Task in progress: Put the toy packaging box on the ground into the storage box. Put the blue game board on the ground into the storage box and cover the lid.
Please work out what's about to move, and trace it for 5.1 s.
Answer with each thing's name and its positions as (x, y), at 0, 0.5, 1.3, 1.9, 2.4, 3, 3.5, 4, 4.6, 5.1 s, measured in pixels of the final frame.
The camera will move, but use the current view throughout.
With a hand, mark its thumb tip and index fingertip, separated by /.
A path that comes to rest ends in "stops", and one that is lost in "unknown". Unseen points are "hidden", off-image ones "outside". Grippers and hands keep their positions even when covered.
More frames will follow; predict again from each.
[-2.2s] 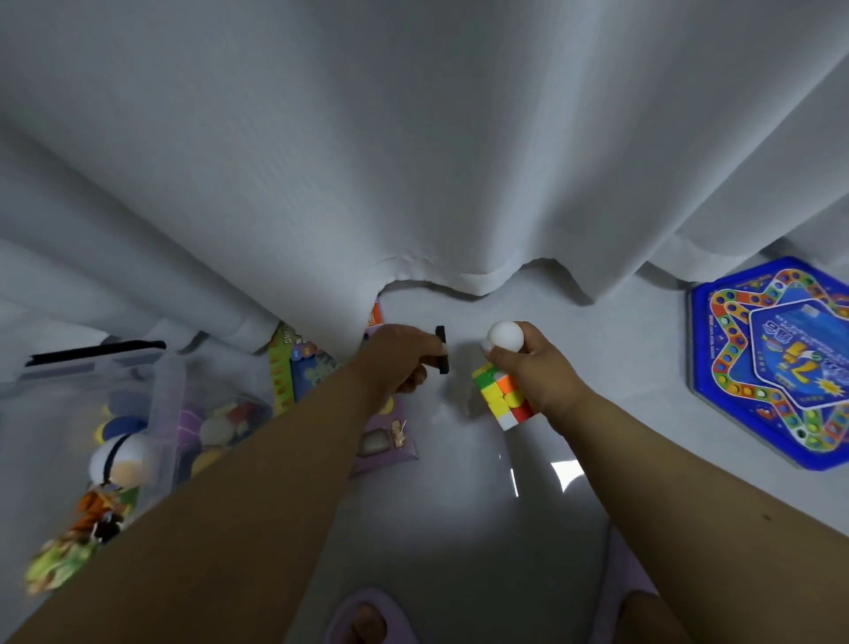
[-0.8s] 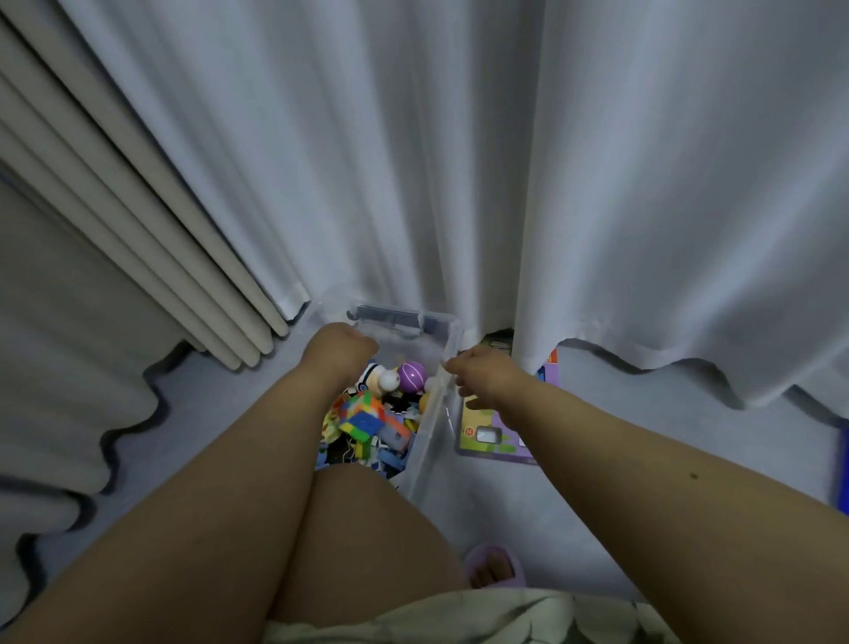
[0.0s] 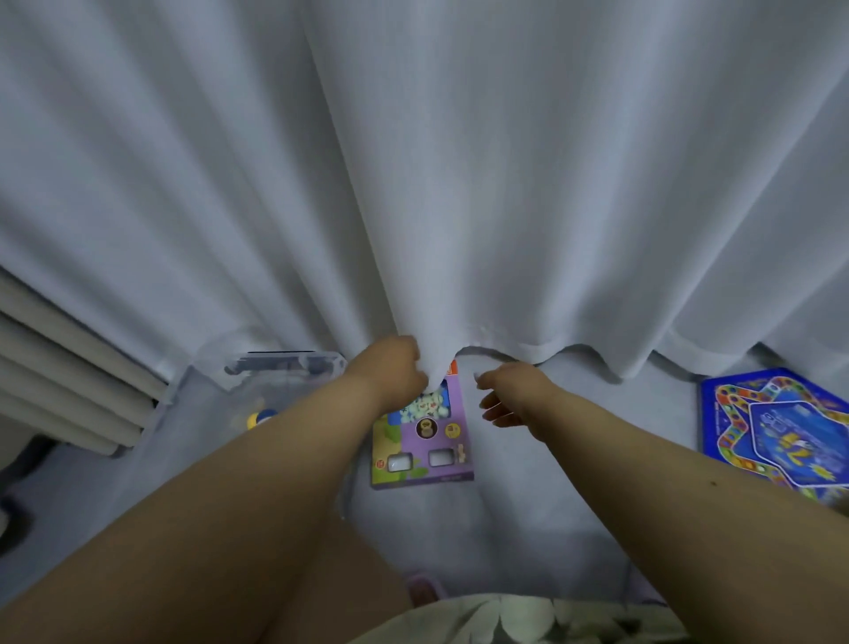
purple and green toy packaging box: (419, 425) (419, 425) (418, 422) (497, 440) (447, 397) (194, 465) (220, 625) stops
left hand: (417, 372)/(410, 368) (452, 375)/(447, 386) (410, 435)/(415, 435) (484, 447)/(486, 444) (433, 380)/(431, 383) (144, 477)/(153, 481) (230, 405)/(219, 376) (467, 347)/(463, 352) (650, 406)/(660, 415) (644, 418)/(644, 428)
right hand: (478, 378)/(481, 391) (519, 395)/(521, 411) (460, 450)/(459, 449) (532, 430)/(536, 464) (504, 381)/(492, 417) (321, 405)/(314, 448) (354, 406)/(350, 445) (521, 360)/(507, 390) (732, 438)/(745, 440) (678, 459)/(695, 444)

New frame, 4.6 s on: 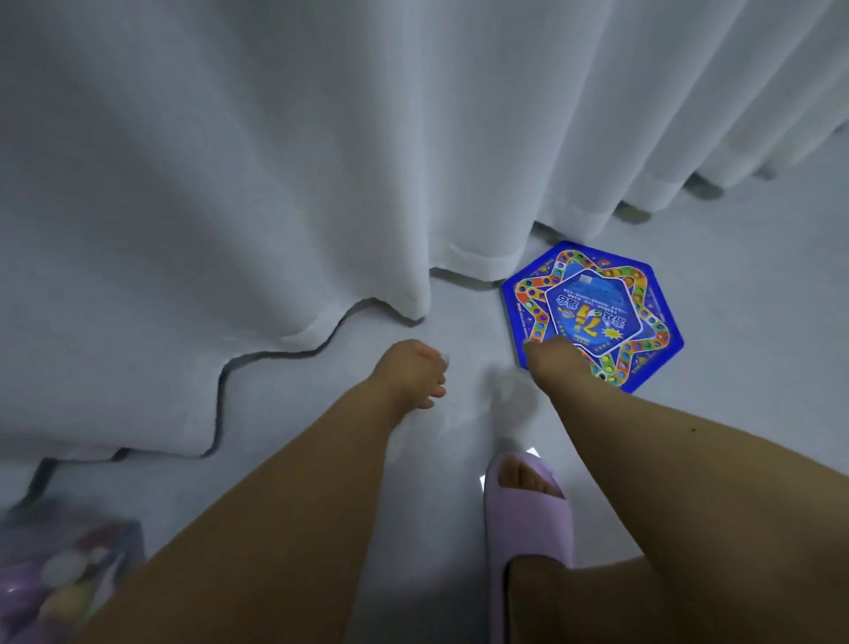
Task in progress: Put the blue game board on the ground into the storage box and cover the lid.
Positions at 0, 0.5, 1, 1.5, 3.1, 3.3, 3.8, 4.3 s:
blue hexagonal game board: (592, 315) (569, 328) (468, 356) (441, 380) outside outside outside outside
left hand: (441, 364)/(451, 374) (448, 368)/(451, 380) (403, 394)/(400, 398) (386, 394)/(379, 405) outside outside outside outside
right hand: (533, 349)/(546, 340) (498, 387)/(511, 357) (505, 359)/(531, 345) (498, 356)/(527, 363) outside outside outside outside

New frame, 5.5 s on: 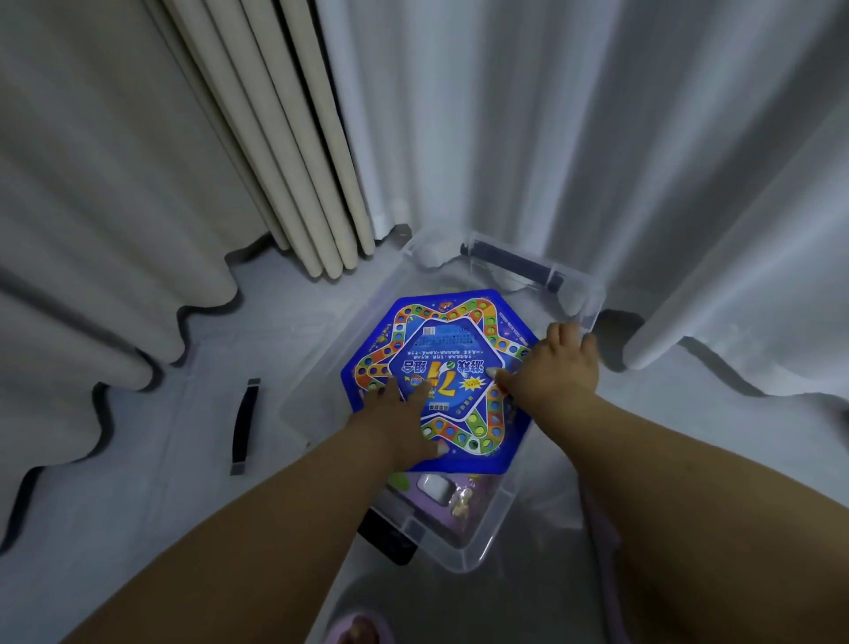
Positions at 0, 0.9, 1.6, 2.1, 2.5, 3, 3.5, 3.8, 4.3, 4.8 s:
clear lid with black handle: (245, 425) (245, 425) (247, 437) (252, 435) (179, 377) (280, 305) (425, 367) (425, 365) (410, 358) (408, 361)
left hand: (448, 448)/(426, 380) (258, 382)/(252, 385) (270, 437)/(243, 445) (253, 437)/(256, 439) (175, 366)/(174, 366) (287, 280)/(282, 280) (435, 346)/(428, 342) (432, 341)/(426, 338) (417, 332)/(410, 330) (391, 348)/(372, 329)
right hand: (490, 367)/(540, 339) (359, 397)/(386, 379) (324, 391)/(340, 394) (323, 393)/(339, 398) (325, 368)/(342, 376) (456, 276)/(462, 279) (565, 324)/(593, 321) (562, 323)/(585, 314) (514, 347)/(579, 325) (509, 357)/(573, 340)

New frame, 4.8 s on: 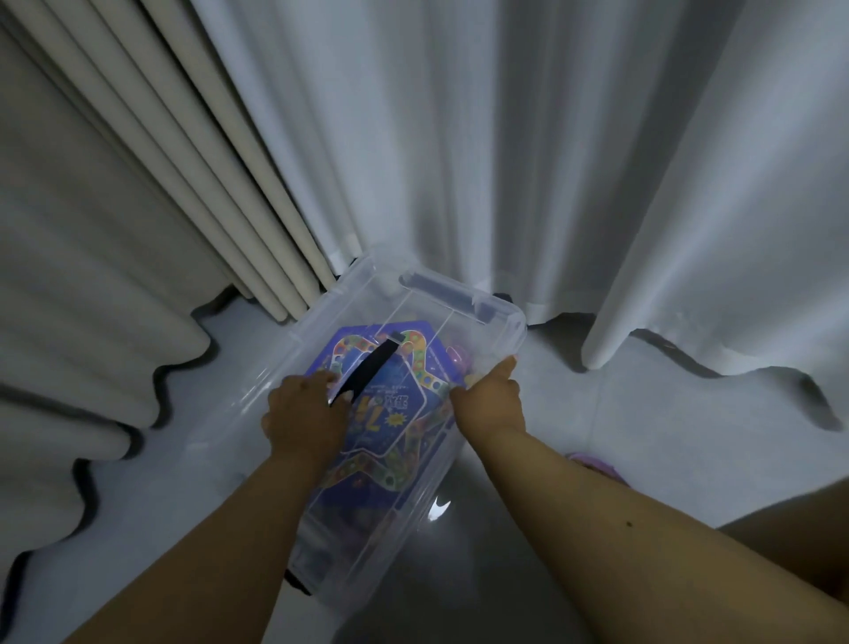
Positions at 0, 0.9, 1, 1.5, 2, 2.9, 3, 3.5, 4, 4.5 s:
blue hexagonal game board: (378, 412) (375, 391) (375, 383) (375, 380) (370, 380) (310, 309) (268, 278) outside hidden hidden
clear lid with black handle: (361, 398) (376, 370) (376, 365) (377, 362) (371, 359) (318, 296) (277, 266) outside outside hidden
clear plastic storage box: (374, 436) (387, 399) (386, 390) (388, 386) (383, 385) (339, 328) (305, 303) (16, 134) outside outside
left hand: (340, 389)/(323, 372) (260, 393)/(244, 406) (261, 382)/(239, 396) (257, 381)/(225, 409) (250, 395)/(225, 416) (149, 353)/(154, 406) (79, 337)/(88, 404) outside unknown
right hand: (454, 381)/(515, 354) (496, 311)/(527, 327) (488, 305)/(514, 328) (479, 301)/(518, 313) (486, 295)/(517, 299) (448, 203)/(485, 232) (427, 160)/(470, 197) outside outside outside

